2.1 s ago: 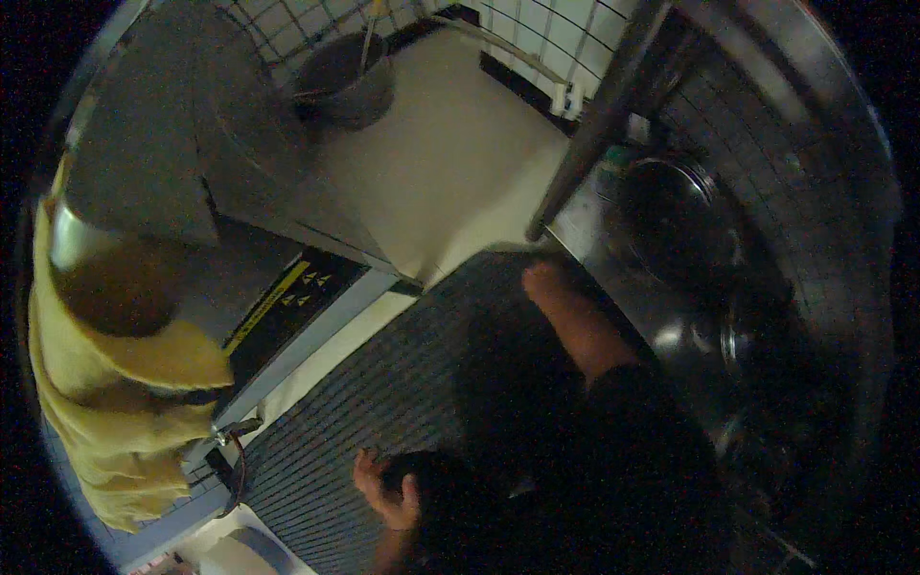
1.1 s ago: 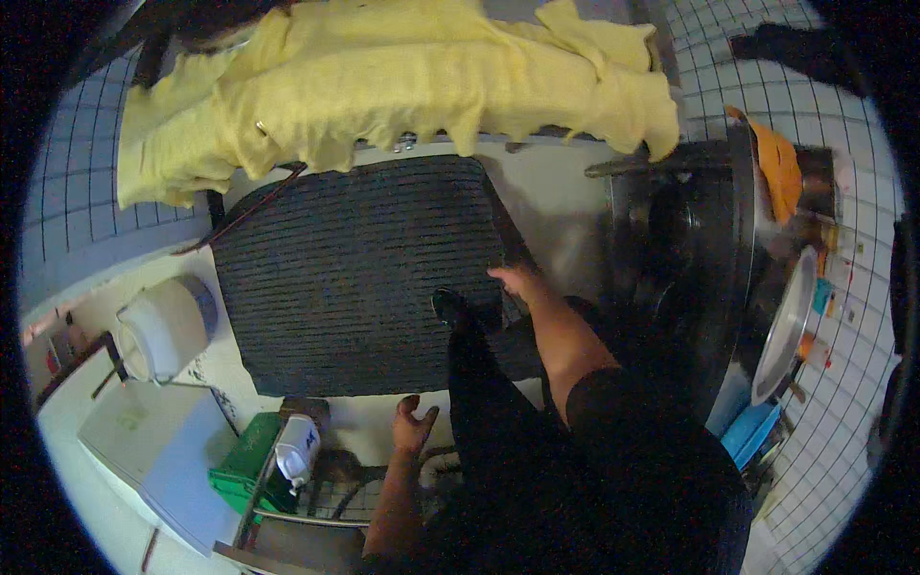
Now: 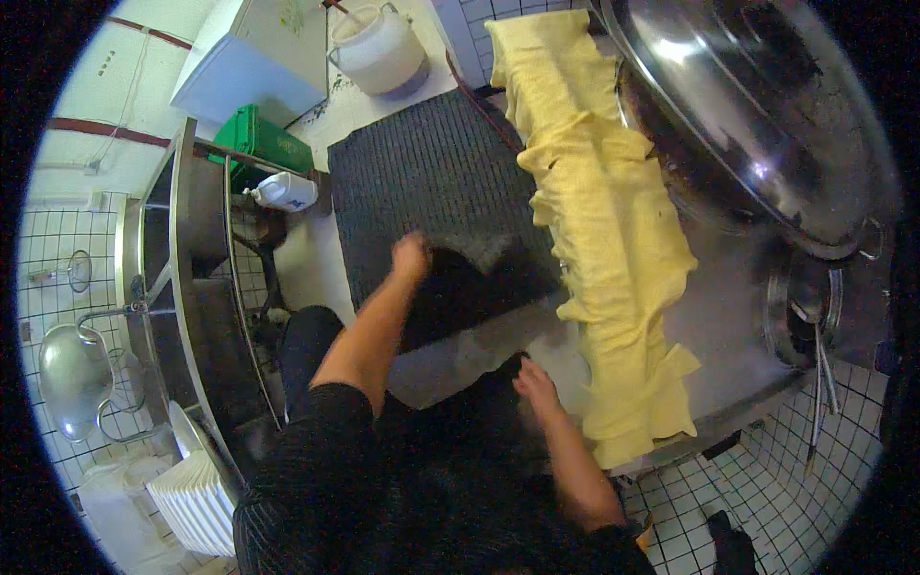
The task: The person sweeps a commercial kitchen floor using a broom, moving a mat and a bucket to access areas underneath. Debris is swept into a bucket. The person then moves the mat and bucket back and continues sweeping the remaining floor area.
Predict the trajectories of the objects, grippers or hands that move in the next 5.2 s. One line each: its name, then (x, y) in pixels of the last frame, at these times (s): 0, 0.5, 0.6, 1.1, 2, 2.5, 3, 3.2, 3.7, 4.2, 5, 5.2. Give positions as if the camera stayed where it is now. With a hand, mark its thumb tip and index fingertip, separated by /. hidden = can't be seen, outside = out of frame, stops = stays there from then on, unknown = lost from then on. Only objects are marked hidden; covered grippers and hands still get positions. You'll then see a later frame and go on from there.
dark ribbed floor mat with brown backing: (438, 216) (429, 191) (429, 191) (429, 191) (383, 198) (316, 181) (307, 170) (280, 173) (279, 201) (229, 198) (228, 224) (243, 225)
left hand: (426, 250)/(421, 243) (373, 344)/(364, 328) (346, 356)/(340, 348) (352, 327)/(344, 323) (337, 301)/(332, 294) (215, 225)/(214, 225) (215, 312)/(222, 318) (221, 376)/(226, 385) (240, 421)/(249, 431) (220, 479)/(227, 486) (156, 493)/(165, 493) (213, 437)/(217, 447)
right hand: (522, 374)/(523, 363) (564, 404)/(565, 400) (563, 381)/(568, 378) (534, 237)/(542, 238) (490, 213)/(497, 209) (312, 29)/(329, 28) outside outside (262, 24)/(269, 23) (196, 18)/(201, 17) (178, 14)/(184, 16) (224, 13)/(229, 10)

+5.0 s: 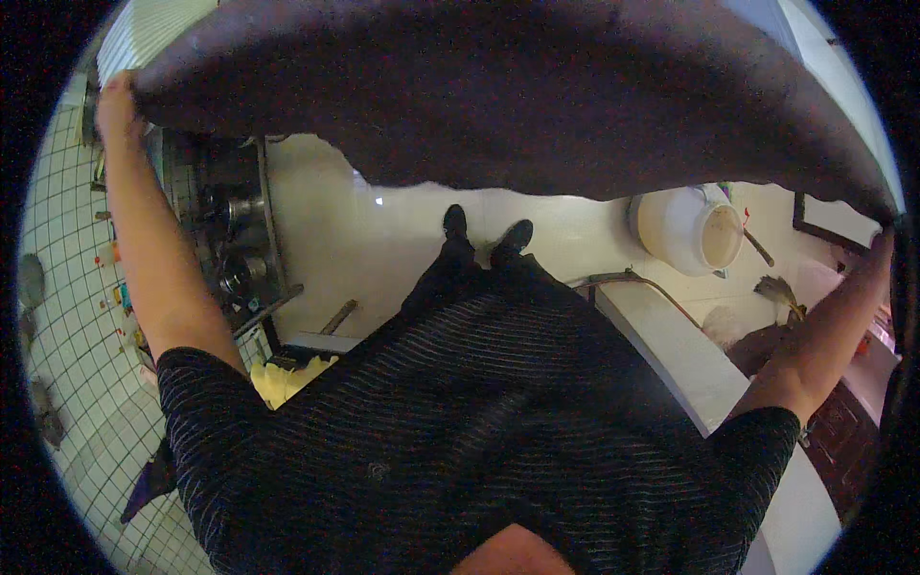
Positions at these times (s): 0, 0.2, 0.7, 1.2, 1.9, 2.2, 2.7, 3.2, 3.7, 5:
dark ribbed floor mat with brown backing: (510, 93) (522, 86) (492, 144) (374, 190) (283, 172) (357, 189) (371, 176) (409, 187) (381, 194) (388, 190)
left hand: (133, 76)/(142, 74) (223, 117)/(217, 114) (230, 152)/(227, 149) (207, 281)/(203, 269) (213, 386)/(211, 387) (280, 360)/(278, 360) (295, 296)/(286, 296) (375, 289)/(385, 293) (368, 268)/(365, 272) (383, 239)/(379, 242)
right hand: (876, 202)/(869, 197) (827, 220)/(828, 221) (822, 182)/(808, 182) (737, 69)/(728, 74) outside (521, 40)/(519, 45) (477, 20)/(481, 16) (492, 128)/(499, 132) (423, 162)/(426, 160) (423, 177)/(435, 174)

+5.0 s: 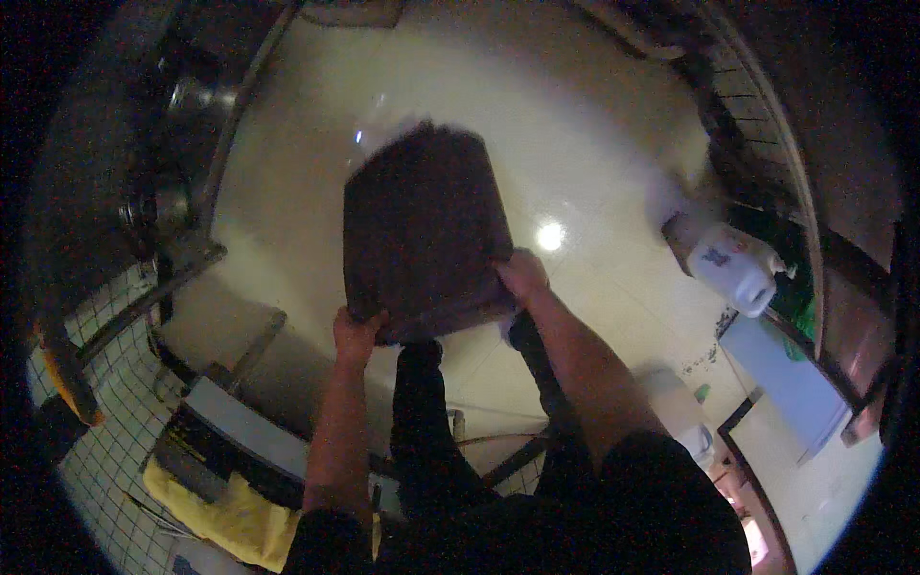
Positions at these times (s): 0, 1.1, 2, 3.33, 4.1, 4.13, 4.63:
dark ribbed floor mat with brown backing: (427, 233) (800, 453) (832, 330) stops
green and purple broom with wooden handle: (706, 480) (706, 480) (706, 480) (731, 461) (724, 510) (719, 507) (661, 486)
left hand: (381, 316)/(369, 306) (790, 481)/(796, 458) (582, 357)/(565, 292) (615, 514)/(609, 488) (670, 455)/(671, 425) (666, 453)/(669, 422) (712, 459)/(709, 434)
right hand: (496, 267)/(509, 267) (780, 488)/(776, 485) (599, 512)/(598, 502) (729, 461)/(723, 459) (693, 515)/(685, 514) (687, 512)/(677, 512) (638, 486)/(627, 489)

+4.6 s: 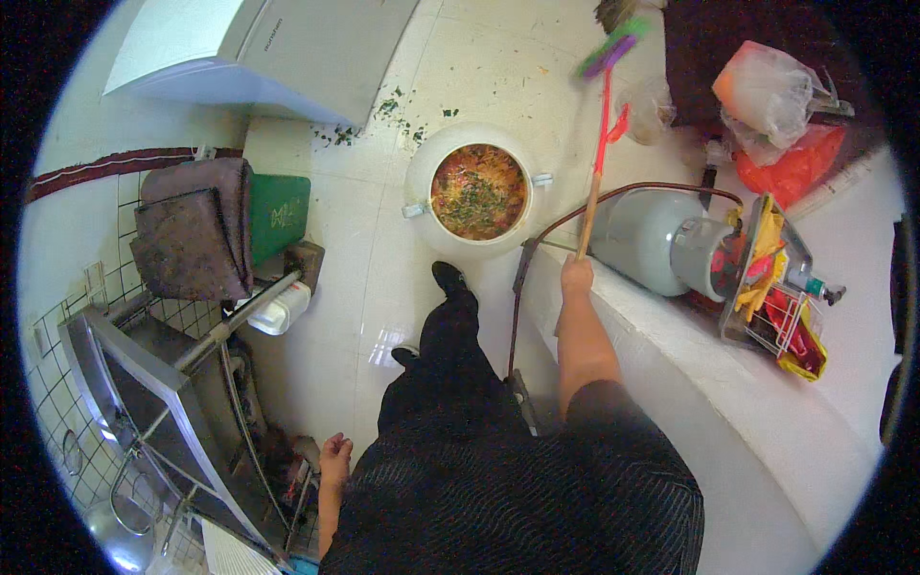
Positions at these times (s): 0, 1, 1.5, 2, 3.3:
green and purple broom with wooden handle: (597, 175) (469, 406) (395, 511) (309, 511) (327, 496)
left hand: (348, 441)/(343, 431) (386, 475)/(381, 468) (419, 490)/(423, 485) (421, 511)/(426, 505) (428, 511)/(432, 506)
right hand: (571, 252)/(580, 263) (553, 318)/(568, 326) (505, 473)/(513, 472) (326, 482)/(328, 480) (324, 476)/(319, 465)

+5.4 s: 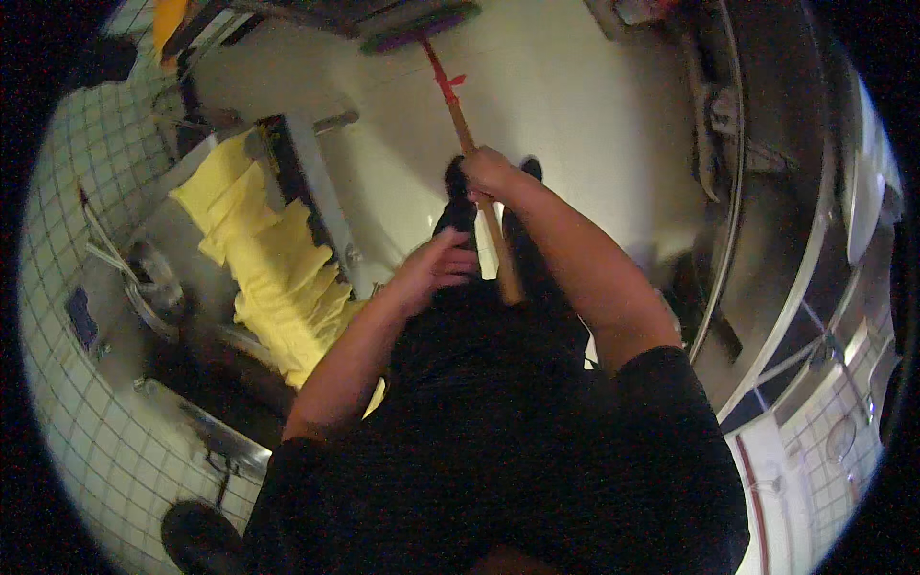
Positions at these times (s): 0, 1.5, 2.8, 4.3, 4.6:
green and purple broom with wooden handle: (457, 115) (545, 242) (517, 331) (269, 108) (270, 85)
left hand: (445, 227)/(466, 239) (535, 356)/(541, 354) (587, 430)/(581, 421) (321, 134)/(329, 130) (307, 93)/(325, 81)
right hand: (474, 187)/(476, 179) (543, 243)/(546, 238) (546, 357)/(545, 338) (305, 128)/(306, 123) (313, 98)/(312, 90)

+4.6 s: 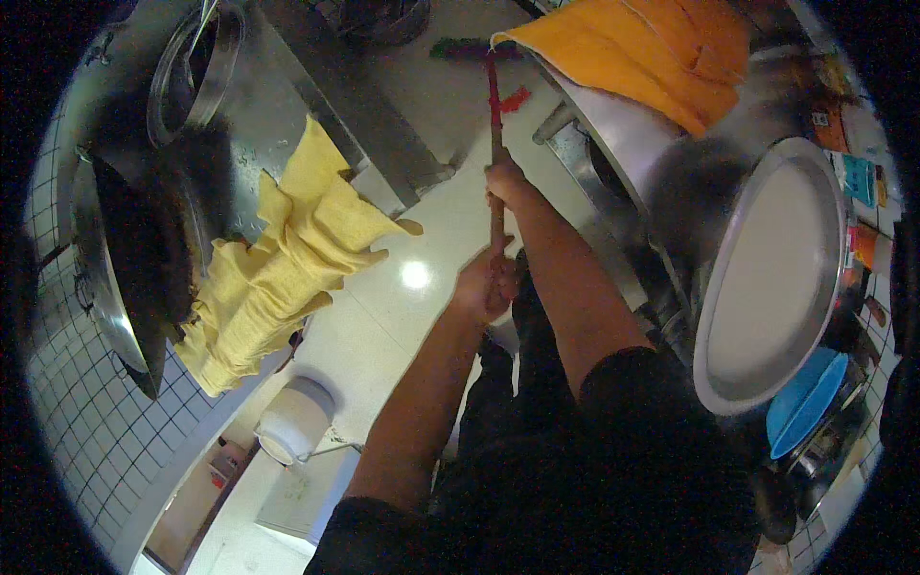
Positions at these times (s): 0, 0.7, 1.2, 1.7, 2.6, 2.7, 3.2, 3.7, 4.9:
green and purple broom with wooden handle: (496, 137) (437, 363) (379, 383) (381, 271) (324, 285) (328, 285) (417, 414) (348, 384) (346, 379)
left hand: (500, 248)/(512, 247) (405, 469)/(418, 460) (405, 495)/(408, 480) (416, 339)/(420, 326) (384, 326)/(382, 317) (387, 325)/(386, 318) (471, 509)/(465, 497) (392, 494)/(391, 484) (459, 560)/outside
right hand: (482, 173)/(491, 166) (430, 369)/(439, 361) (406, 394)/(408, 375) (402, 250)/(405, 251) (340, 262)/(341, 261) (348, 265)/(349, 263) (446, 430)/(445, 415) (382, 386)/(389, 381) (357, 355)/(363, 337)

